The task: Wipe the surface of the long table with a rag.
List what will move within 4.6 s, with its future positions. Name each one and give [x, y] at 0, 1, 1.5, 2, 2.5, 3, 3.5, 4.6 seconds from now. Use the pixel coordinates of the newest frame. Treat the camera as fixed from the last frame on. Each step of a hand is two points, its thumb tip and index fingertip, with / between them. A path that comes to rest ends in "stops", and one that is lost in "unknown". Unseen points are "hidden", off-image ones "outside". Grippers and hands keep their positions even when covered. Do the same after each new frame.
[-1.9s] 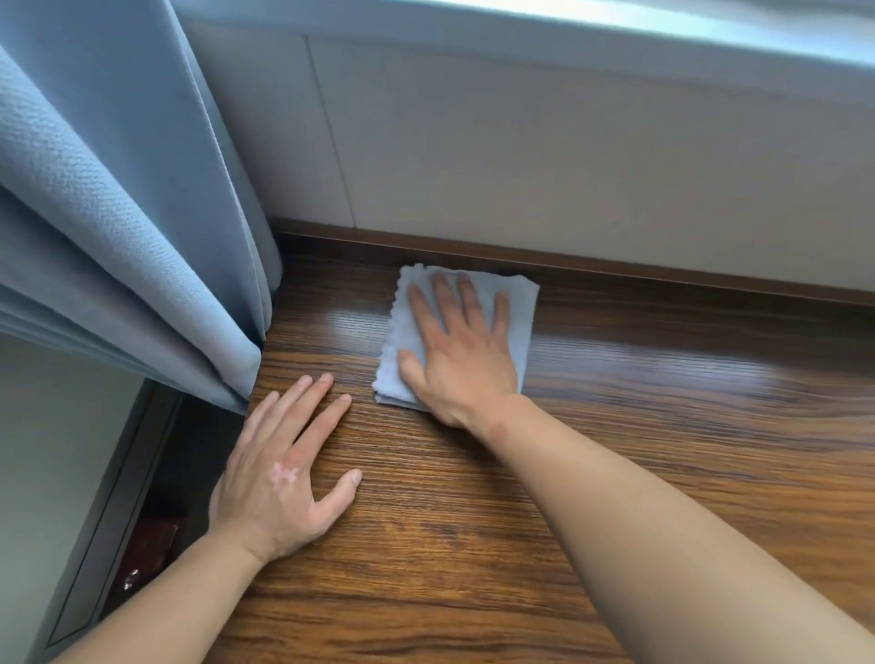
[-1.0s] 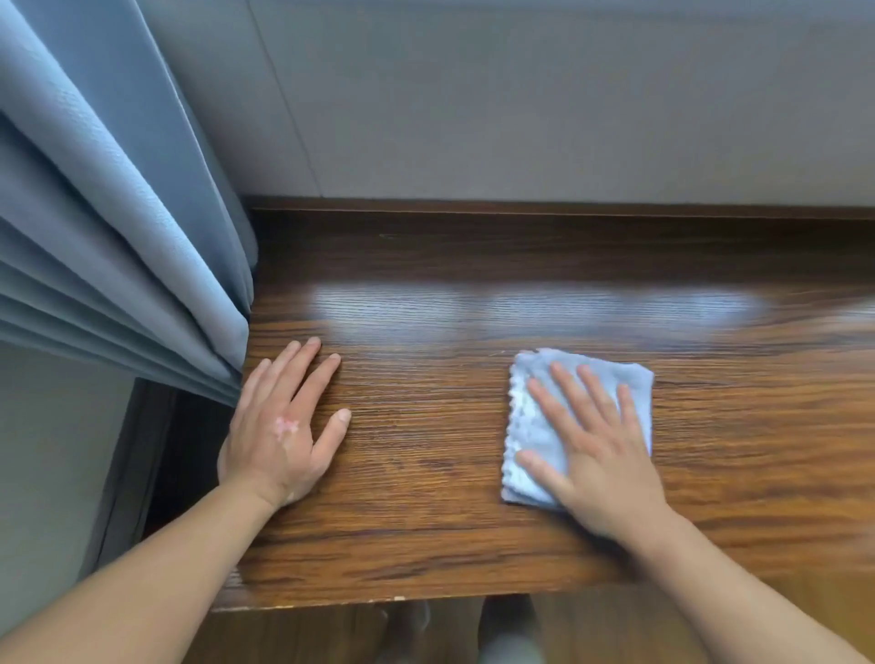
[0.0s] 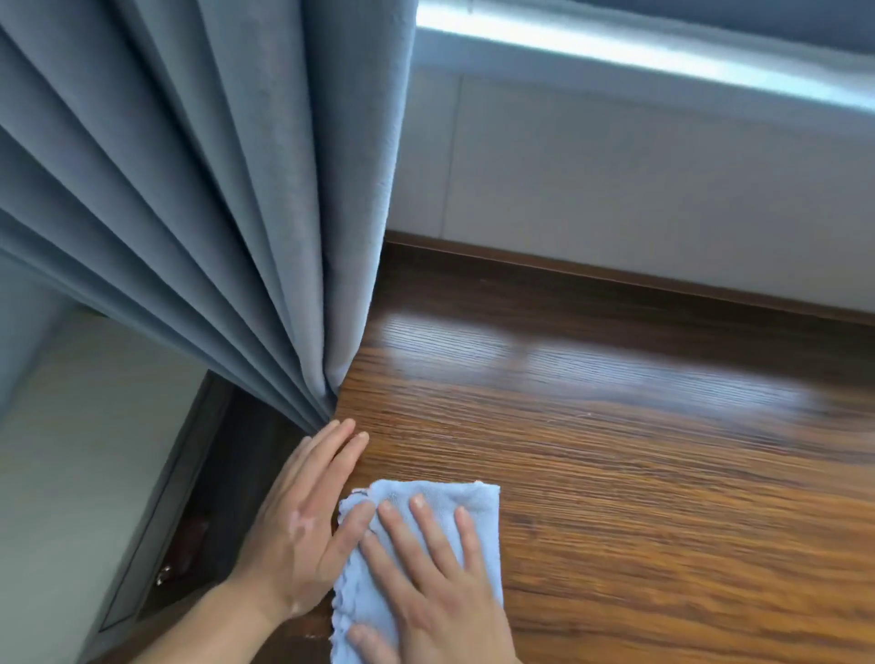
light blue rag: [417, 575] [411, 322] [362, 553] [693, 607] [552, 535] [801, 473] [628, 435] outside
left hand: [366, 494]/[363, 436] [345, 516]/[337, 462] [321, 488]/[318, 434] [452, 432]/[435, 387] [489, 379]/[469, 345] [539, 337]/[515, 308] [546, 336]/[520, 309] [682, 368]/[658, 329]
right hand: [357, 619]/[371, 527] [355, 325]/[368, 278] [299, 583]/[315, 506] [641, 607]/[642, 539] [496, 550]/[510, 476] [753, 465]/[759, 422] [574, 441]/[592, 390] outside

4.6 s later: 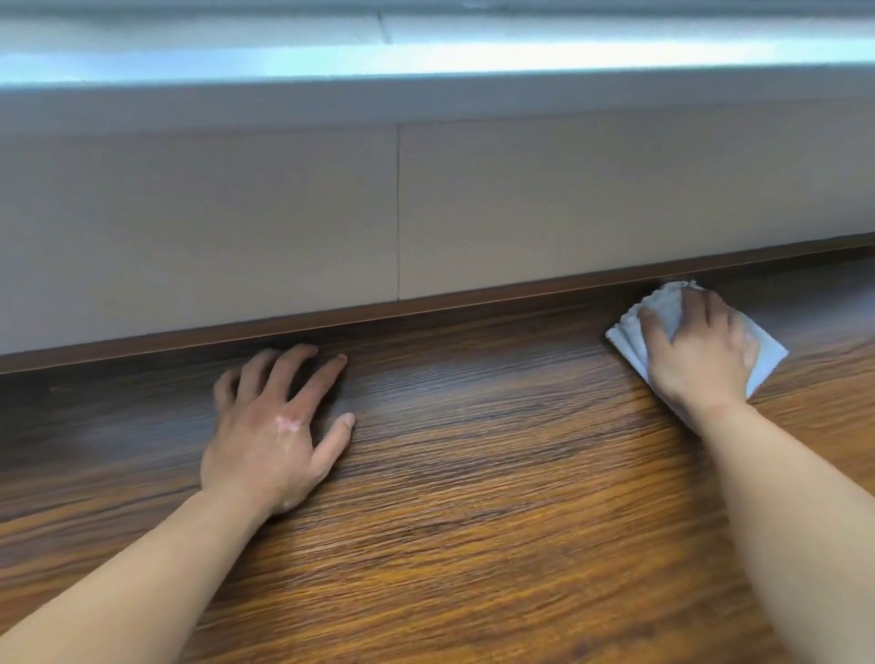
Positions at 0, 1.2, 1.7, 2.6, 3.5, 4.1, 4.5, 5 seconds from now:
light blue rag: [694, 350] [732, 403] outside outside [840, 590] [602, 593] [679, 458] [766, 369]
left hand: [347, 416]/[334, 367] [347, 413]/[330, 363] [350, 416]/[334, 362] [350, 409]/[330, 357] [500, 404]/[480, 354] [500, 406]/[480, 359] [495, 408]/[473, 361] [494, 401]/[474, 359]
right hand: [648, 310]/[684, 295] [693, 360]/[737, 346] outside/[402, 620] [459, 626]/[531, 568] [791, 558]/[822, 515] [541, 564]/[595, 520] [630, 444]/[660, 396] [733, 335]/[767, 322]

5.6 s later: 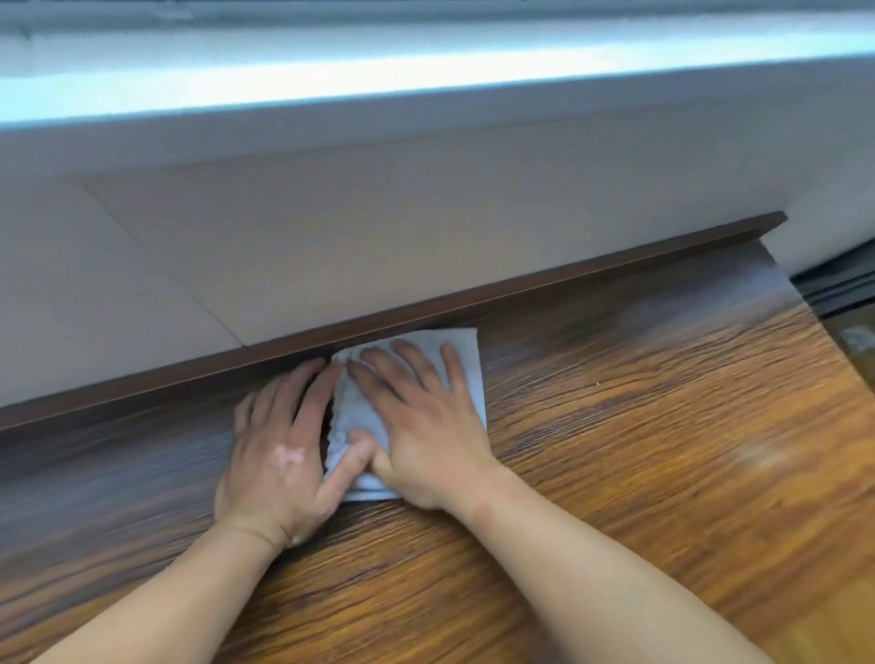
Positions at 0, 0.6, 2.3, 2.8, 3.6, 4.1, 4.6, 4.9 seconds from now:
light blue rag: [406, 413] [651, 315] [753, 282] [717, 340] [779, 322] [655, 493] [785, 418] [819, 362]
left hand: [370, 434]/[335, 377] [373, 441]/[344, 390] [597, 365]/[580, 324] [596, 364]/[578, 325] [596, 370]/[578, 332] [599, 371]/[582, 330] [596, 370]/[577, 328] [596, 368]/[575, 327]
right hand: [357, 435]/[360, 369] [623, 283]/[643, 287] [733, 250]/[762, 242] [685, 320]/[709, 293] [755, 294]/[781, 275] [636, 475]/[661, 436] [745, 402]/[772, 365] [800, 332]/[829, 320]

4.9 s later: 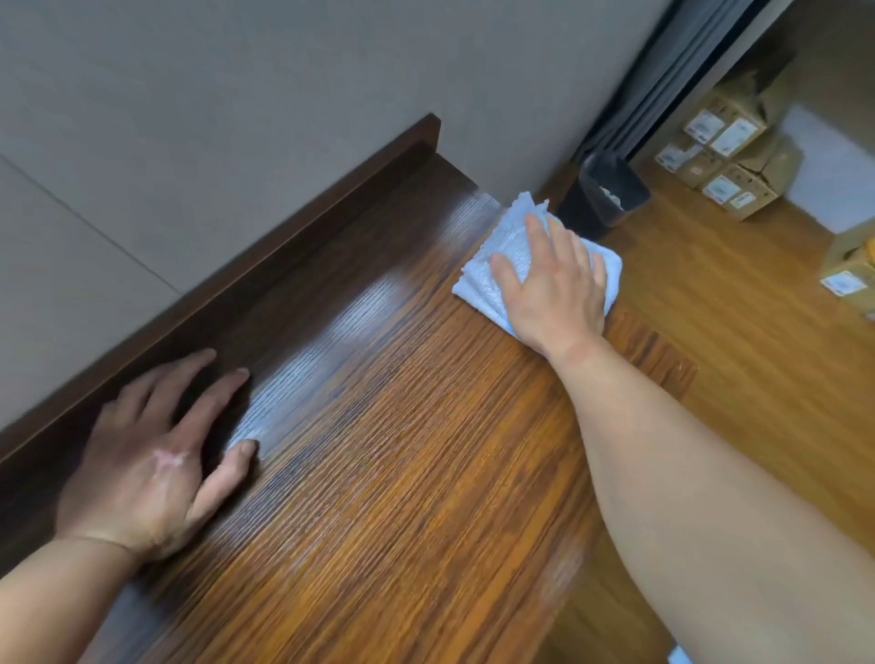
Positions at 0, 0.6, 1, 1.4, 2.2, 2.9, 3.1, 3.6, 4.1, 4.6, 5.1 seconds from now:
light blue rag: [537, 272] [436, 574] [561, 341] [560, 401] [635, 370] outside [384, 575] [456, 279] [471, 255] [474, 210] [451, 239]
left hand: [250, 440]/[237, 381] [250, 442]/[238, 379] [252, 439]/[242, 377] [250, 442]/[242, 376] [250, 443]/[244, 374] [238, 455]/[232, 397] [165, 517]/[173, 461] [194, 511]/[199, 438] [478, 256]/[476, 204] [492, 201]/[490, 167] [469, 258]/[467, 196]
right hand: [500, 252]/[534, 219] [373, 587]/[417, 504] [516, 331]/[555, 293] [513, 388]/[557, 350] [613, 342]/[651, 311] outside [336, 599]/[347, 509] [409, 249]/[446, 215] [456, 313]/[494, 245] [442, 251]/[492, 193] [441, 273]/[482, 212]

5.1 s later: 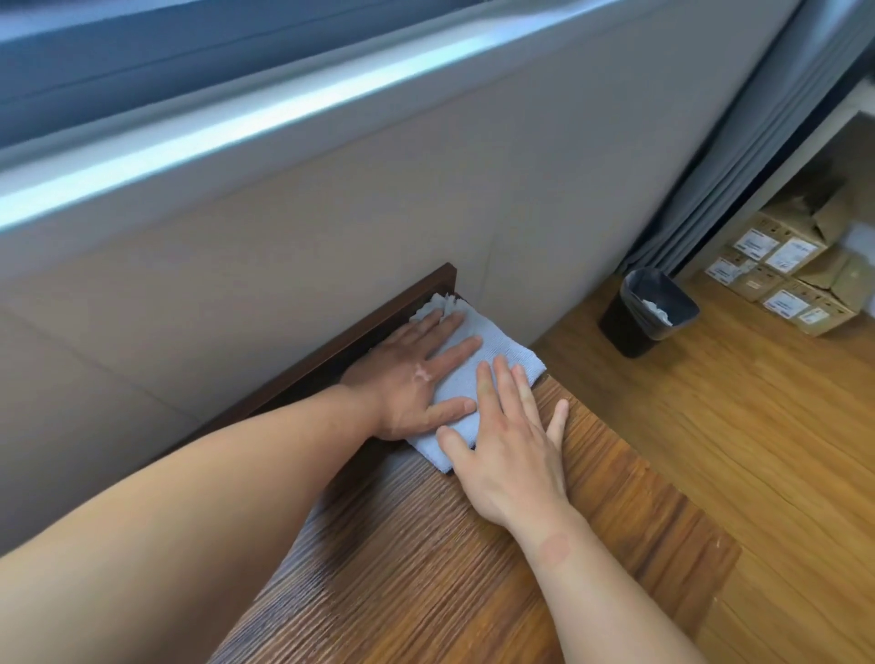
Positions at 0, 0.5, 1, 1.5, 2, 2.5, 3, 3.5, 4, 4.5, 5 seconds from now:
light blue rag: [457, 379] [309, 498] outside outside hidden hidden hidden outside outside [320, 600] [490, 433]
left hand: [472, 401]/[479, 335] [324, 533]/[346, 434] outside outside unknown
right hand: [441, 417]/[489, 354] [274, 567]/[352, 467] outside outside unknown

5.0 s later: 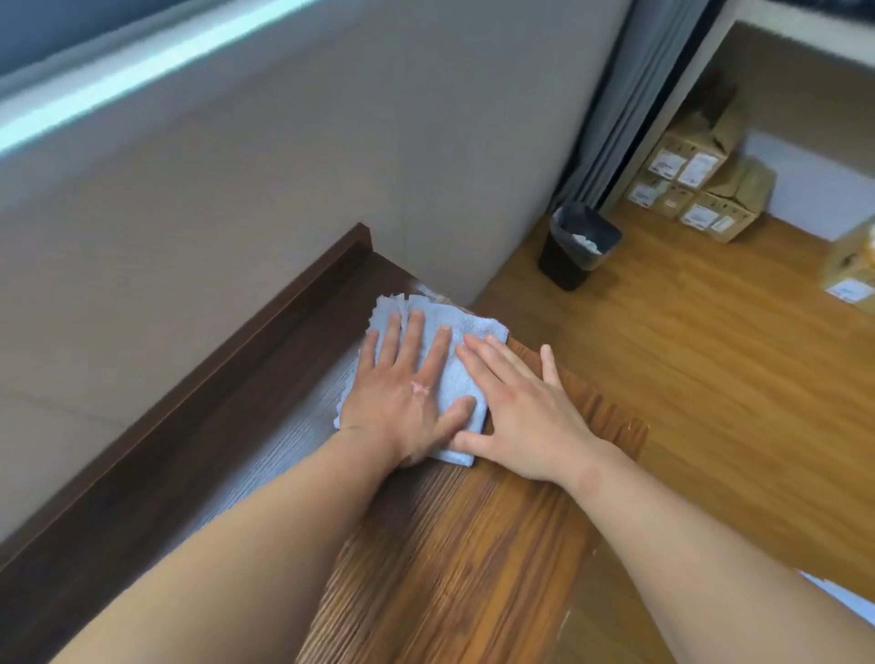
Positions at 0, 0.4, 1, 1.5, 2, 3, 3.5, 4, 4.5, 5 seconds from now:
light blue rag: [424, 376] [513, 399] [530, 529] outside outside hidden hidden outside outside outside
left hand: [471, 393]/[445, 322] [562, 427]/[550, 349] [586, 594]/[588, 486] outside outside unknown
right hand: [447, 432]/[460, 340] [532, 462]/[558, 371] [532, 621]/[579, 509] outside outside unknown

